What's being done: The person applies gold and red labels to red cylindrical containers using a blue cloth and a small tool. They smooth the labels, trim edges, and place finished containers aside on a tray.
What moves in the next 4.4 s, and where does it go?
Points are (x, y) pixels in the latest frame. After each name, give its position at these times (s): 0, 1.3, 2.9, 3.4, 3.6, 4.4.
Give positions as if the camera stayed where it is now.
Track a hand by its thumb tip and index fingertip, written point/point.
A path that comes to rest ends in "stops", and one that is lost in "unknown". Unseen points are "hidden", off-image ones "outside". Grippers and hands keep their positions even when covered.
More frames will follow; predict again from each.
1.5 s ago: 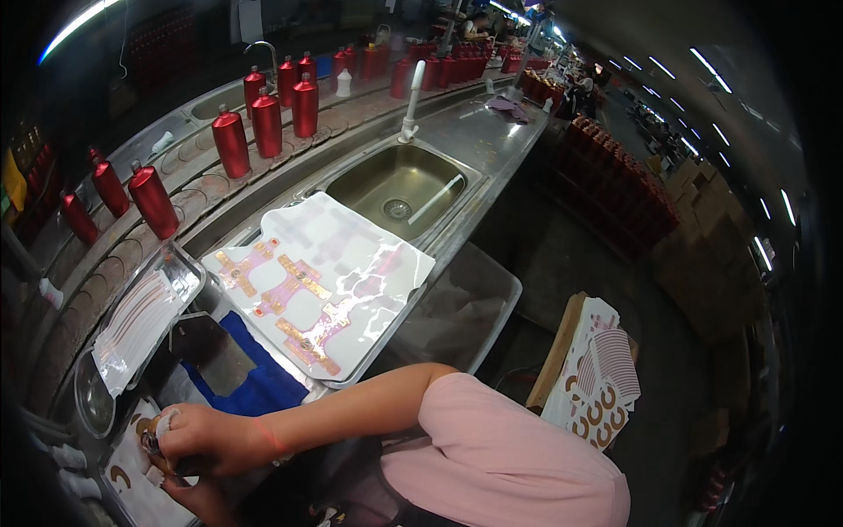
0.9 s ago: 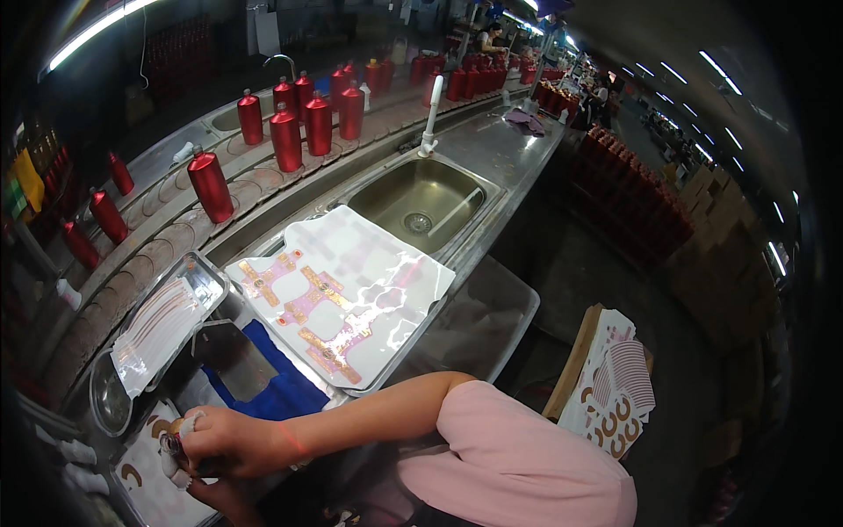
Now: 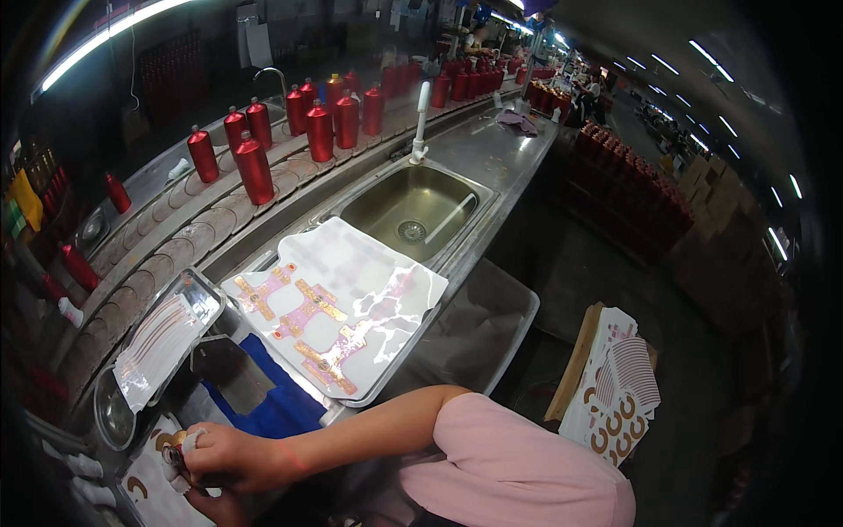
red bottle with gold shoulder: (187, 465) (207, 461) (214, 460) (202, 455) (211, 449) (209, 458)
small blue squeegee: hidden (203, 430) (169, 420) (229, 481) (217, 479) (190, 408)
left hand: (205, 462)/(183, 452) (224, 455)/(191, 451) (249, 470)/(174, 445) (242, 458)/(195, 461) (244, 448)/(186, 451) (231, 494)/(173, 423)
right hand: (207, 490)/(213, 480) (197, 440)/(195, 419) (159, 428)/(155, 413) (239, 475)/(222, 482) (233, 484)/(208, 486) (182, 421)/(186, 404)

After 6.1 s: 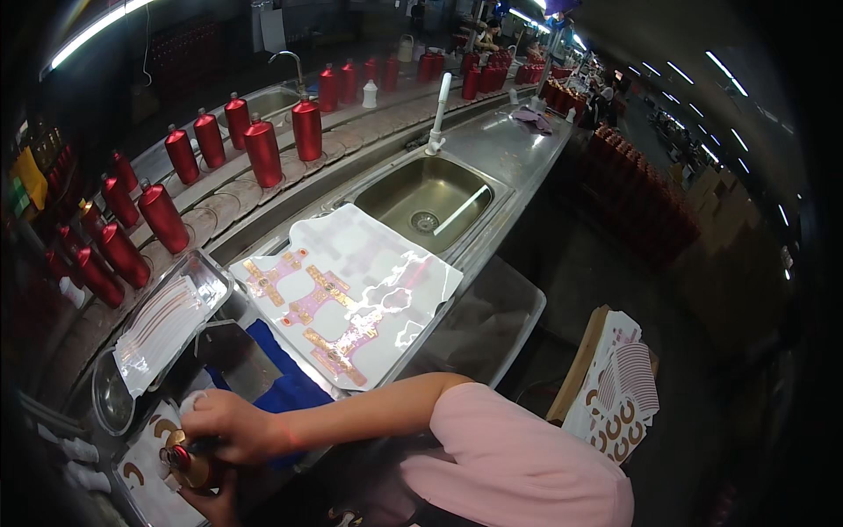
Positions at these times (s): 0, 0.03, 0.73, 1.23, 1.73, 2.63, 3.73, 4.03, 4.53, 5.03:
red bottle with gold shoulder: (195, 465) (195, 467) (186, 457) (183, 456) (200, 458) (207, 445) (261, 411) (253, 399) stops
small blue squeegee: (204, 445) (216, 457) hidden hidden (228, 503) (223, 438) hidden hidden (329, 349) (319, 350)
left hand: (224, 470)/(173, 451) (222, 469)/(174, 449) (206, 436)/(169, 426) (223, 462)/(190, 459) (214, 471)/(197, 455) (249, 447)/(184, 444) (242, 378)/(234, 375) (241, 366)/(225, 369) (124, 372)/(114, 381) (123, 366)/(111, 361)
right hand: (202, 453)/(200, 437) (210, 466)/(212, 453) (224, 497)/(215, 482) (209, 459)/(204, 442) (253, 509)/(242, 509) (226, 441)/(215, 432) (315, 414)/(301, 391) (308, 415)/(288, 384) (318, 338)/(309, 324) (312, 346)/(303, 327)

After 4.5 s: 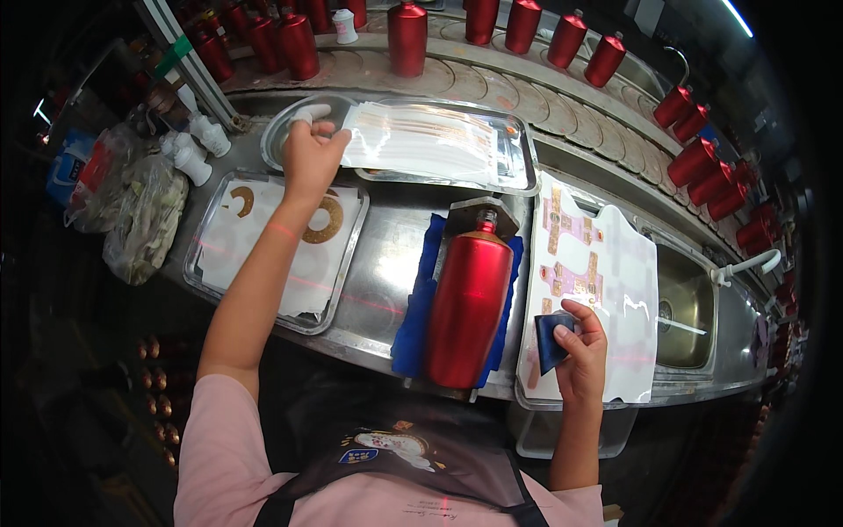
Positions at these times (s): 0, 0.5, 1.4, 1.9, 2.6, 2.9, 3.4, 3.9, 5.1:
small blue squeegee: (553, 340) (543, 328) hidden hidden (510, 440) (513, 439) (512, 441) (512, 440) (504, 435)
thin gold label strip: hidden hidden (505, 335) (454, 372) (466, 375) (470, 375) (470, 376) (465, 374) (461, 372)
left hand: (349, 131)/(326, 125) (345, 121)/(335, 105) (475, 325)/(479, 281) (418, 360)/(407, 322) (439, 364)/(424, 292) (443, 363)/(426, 293) (440, 362)/(423, 293) (428, 354)/(418, 292) (413, 388)/(426, 363)
right hand: (561, 326)/(563, 303) (545, 320)/(553, 295) (534, 347)/(532, 355) (486, 378)/(493, 386) (498, 383)/(504, 391) (502, 383)/(507, 392) (502, 383)/(507, 392) (502, 383)/(507, 391) (495, 379)/(499, 385)

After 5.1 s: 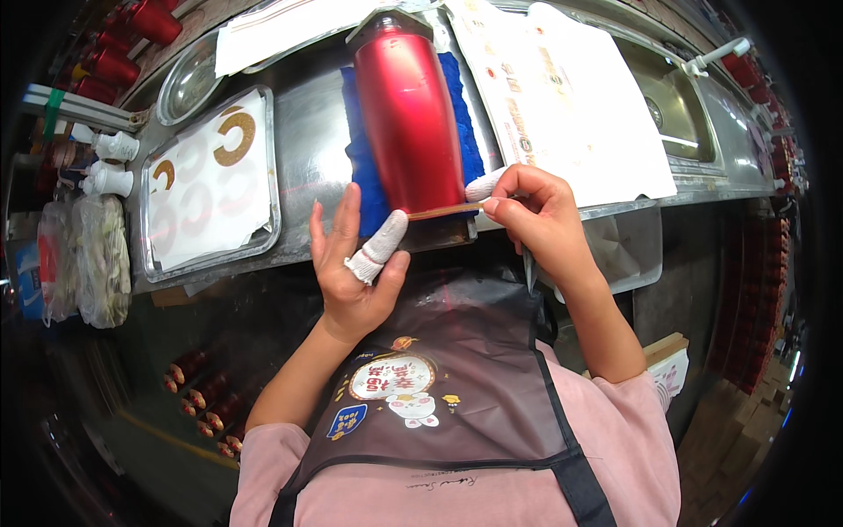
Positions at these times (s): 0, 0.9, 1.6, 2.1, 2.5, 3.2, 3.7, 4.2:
small blue squeegee: (529, 269) (524, 264) (542, 271) (545, 278) (536, 266) (543, 278) (539, 265) (532, 269)
left hand: (400, 256)/(400, 220) (426, 236)/(449, 207) (397, 252)/(395, 212) (395, 252)/(399, 215) (403, 242)/(431, 213) (404, 253)/(389, 204) (414, 239)/(437, 211) (404, 242)/(382, 185)

